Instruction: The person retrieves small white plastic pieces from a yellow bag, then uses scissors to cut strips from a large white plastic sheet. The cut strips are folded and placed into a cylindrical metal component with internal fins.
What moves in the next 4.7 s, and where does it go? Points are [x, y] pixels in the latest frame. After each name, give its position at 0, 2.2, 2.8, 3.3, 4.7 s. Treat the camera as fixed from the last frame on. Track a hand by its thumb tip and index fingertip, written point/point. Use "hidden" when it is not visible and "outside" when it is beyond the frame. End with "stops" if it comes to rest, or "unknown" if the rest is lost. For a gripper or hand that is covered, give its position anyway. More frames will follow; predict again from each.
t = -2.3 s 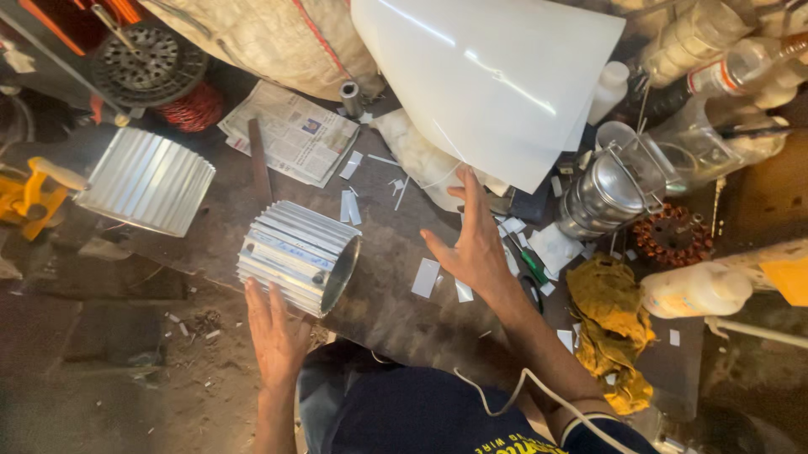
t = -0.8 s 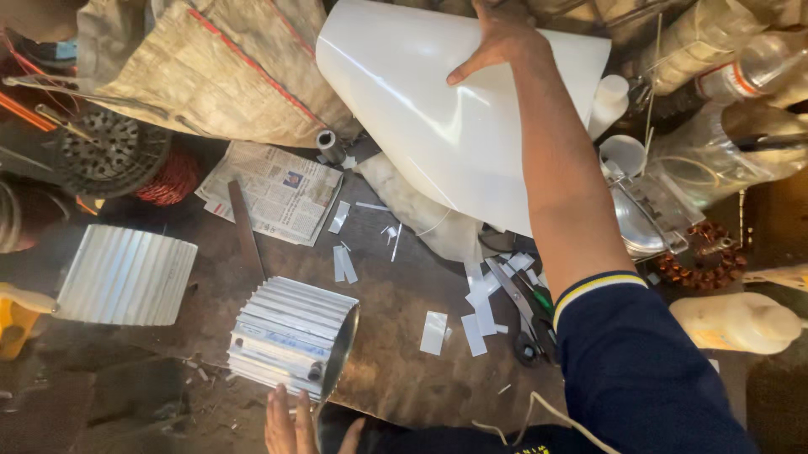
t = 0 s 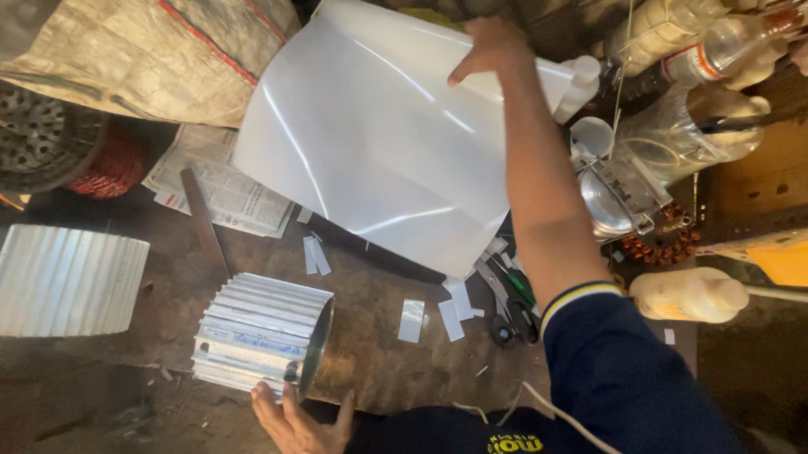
large white plastic sheet: [385, 141] [308, 168] [410, 260] stops
yellow plastic bag: [432, 16] [433, 221] [408, 366] [431, 365] [405, 344]
left hand: [348, 393]/[285, 383] [423, 282]/[404, 250] [401, 453]/[381, 425] [419, 400]/[398, 396] [317, 404]/[324, 356]
right hand: [458, 88]/[469, 51] [580, 121]/[575, 75] [568, 386]/[524, 313] [555, 353]/[571, 327] [394, 410]/[347, 324]

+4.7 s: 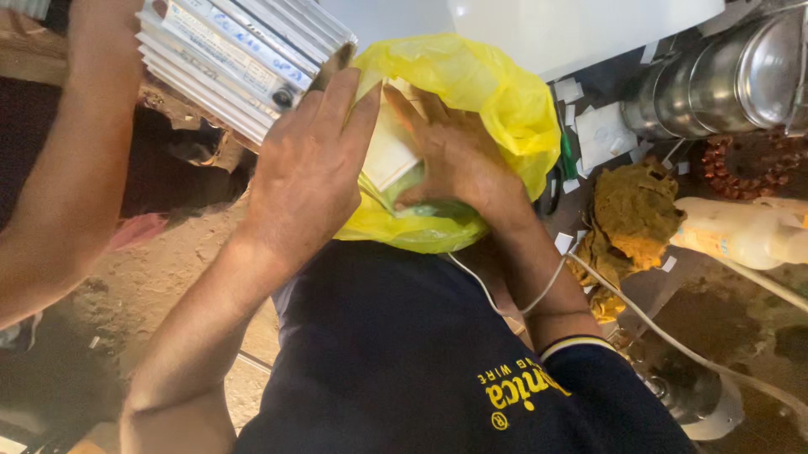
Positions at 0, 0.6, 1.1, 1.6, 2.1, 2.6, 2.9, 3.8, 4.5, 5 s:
yellow plastic bag: [448, 141] [428, 128] [422, 150] [419, 143] [426, 140] [429, 140] [423, 130] [424, 134] [428, 131] [421, 136]
left hand: [334, 147]/[366, 88] [331, 142]/[346, 63] [323, 135]/[345, 65] [326, 134]/[338, 67] [323, 141]/[338, 74] [315, 140]/[330, 72] [315, 142]/[325, 73] [314, 141]/[319, 74] [304, 134]/[311, 69] [299, 136]/[309, 67]
right hand: [400, 209]/[390, 87] [377, 146]/[366, 67] [438, 239]/[399, 173] [421, 207]/[422, 211] [414, 167]/[395, 90] [405, 117]/[397, 76] [387, 129]/[377, 92] [404, 126]/[388, 83] [437, 107]/[437, 48] [425, 90]/[423, 54]

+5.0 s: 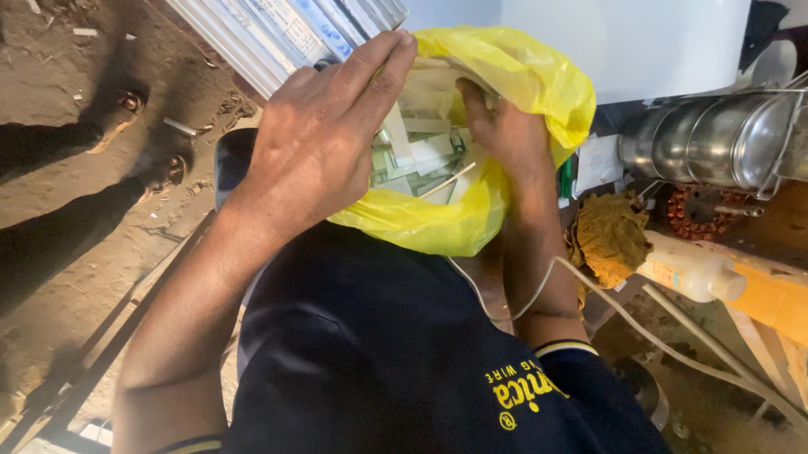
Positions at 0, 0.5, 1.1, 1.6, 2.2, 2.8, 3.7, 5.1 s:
yellow plastic bag: [461, 139] [464, 141] [463, 136] [456, 131] [458, 134] [459, 141] [471, 146] [477, 147]
left hand: [353, 109]/[400, 41] [348, 115]/[401, 38] [348, 109]/[398, 40] [351, 120]/[406, 43] [345, 127]/[410, 37] [357, 131]/[418, 43] [361, 136]/[420, 43] [393, 121]/[429, 25]
right hand: [458, 94]/[465, 59] [472, 138]/[468, 105] [478, 95]/[477, 78] [391, 148]/[401, 57] [392, 144]/[397, 78] [371, 111]/[382, 79] [419, 122]/[421, 88] [438, 191]/[432, 150]

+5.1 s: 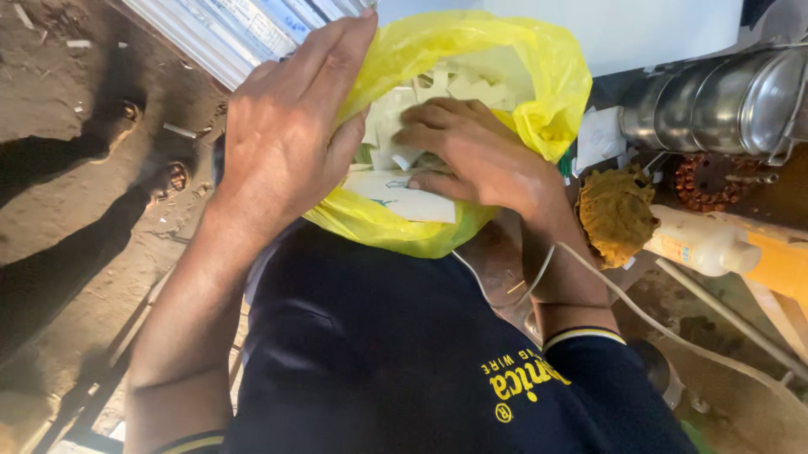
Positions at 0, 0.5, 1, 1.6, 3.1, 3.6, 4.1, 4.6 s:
left hand: [352, 119]/[361, 19] [342, 101]/[361, 99] [339, 102]/[360, 52] [325, 108]/[359, 34] [320, 111]/[356, 39] [321, 112]/[358, 36] [325, 110]/[364, 39] [329, 110]/[365, 35]
right hand: [418, 181]/[405, 142] [425, 147]/[420, 80] [461, 172]/[424, 153] [449, 90]/[439, 47] [429, 107]/[425, 87] [460, 69]/[468, 36] [424, 105]/[424, 49] [468, 68]/[477, 40]

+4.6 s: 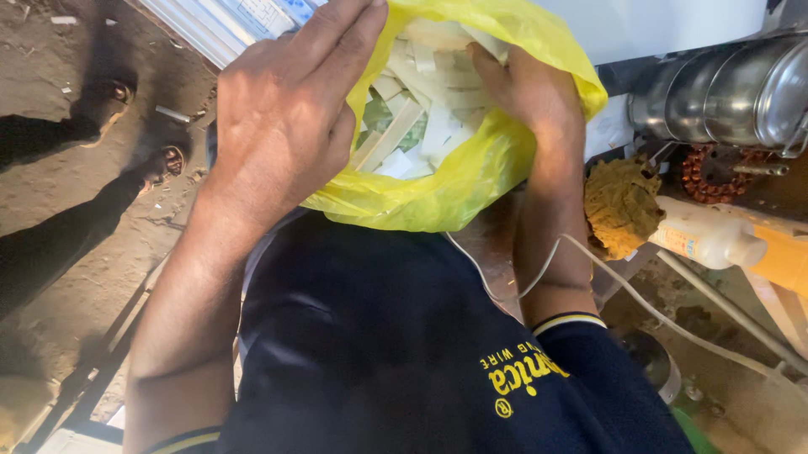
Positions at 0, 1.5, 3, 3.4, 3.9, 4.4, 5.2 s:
yellow plastic bag: [448, 111] [445, 123] [441, 135] stops
left hand: [326, 90]/[371, 7] [321, 97]/[371, 17] [326, 100]/[382, 19] [335, 96]/[385, 22] [339, 102]/[398, 23] [345, 95]/[397, 26] [342, 90]/[391, 28]
right hand: [473, 51]/[484, 20] [442, 110]/[456, 63] [425, 168]/[430, 83] [422, 172]/[433, 89] [461, 109]/[468, 88] [462, 153]/[489, 94] [482, 148]/[495, 125]

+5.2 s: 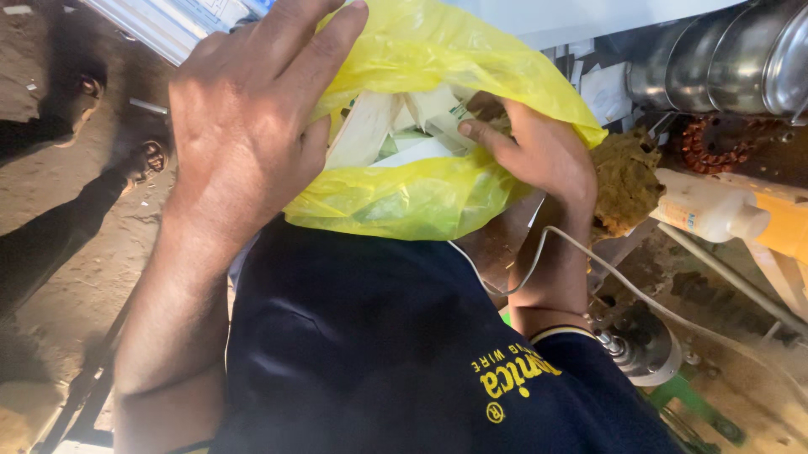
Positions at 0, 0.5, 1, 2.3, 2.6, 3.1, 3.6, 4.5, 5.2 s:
yellow plastic bag: [423, 120] [424, 120] [432, 118] [431, 120] [436, 116] [420, 107] [421, 110] [408, 127] hidden
left hand: [298, 90]/[342, 18] [295, 91]/[349, 13] [284, 92]/[345, 7] [294, 100]/[337, 24] [315, 104]/[322, 104] [262, 50]/[310, 4] [273, 74]/[319, 4] [331, 87]/[345, 16] [341, 74]/outside
right hand: [467, 129]/[479, 101] [443, 136]/[442, 84] [507, 126]/[470, 114] [496, 87]/[492, 60] [465, 109]/[484, 61] [404, 165]/[385, 131] [397, 114]/[401, 84] [412, 188]/[394, 146] unknown

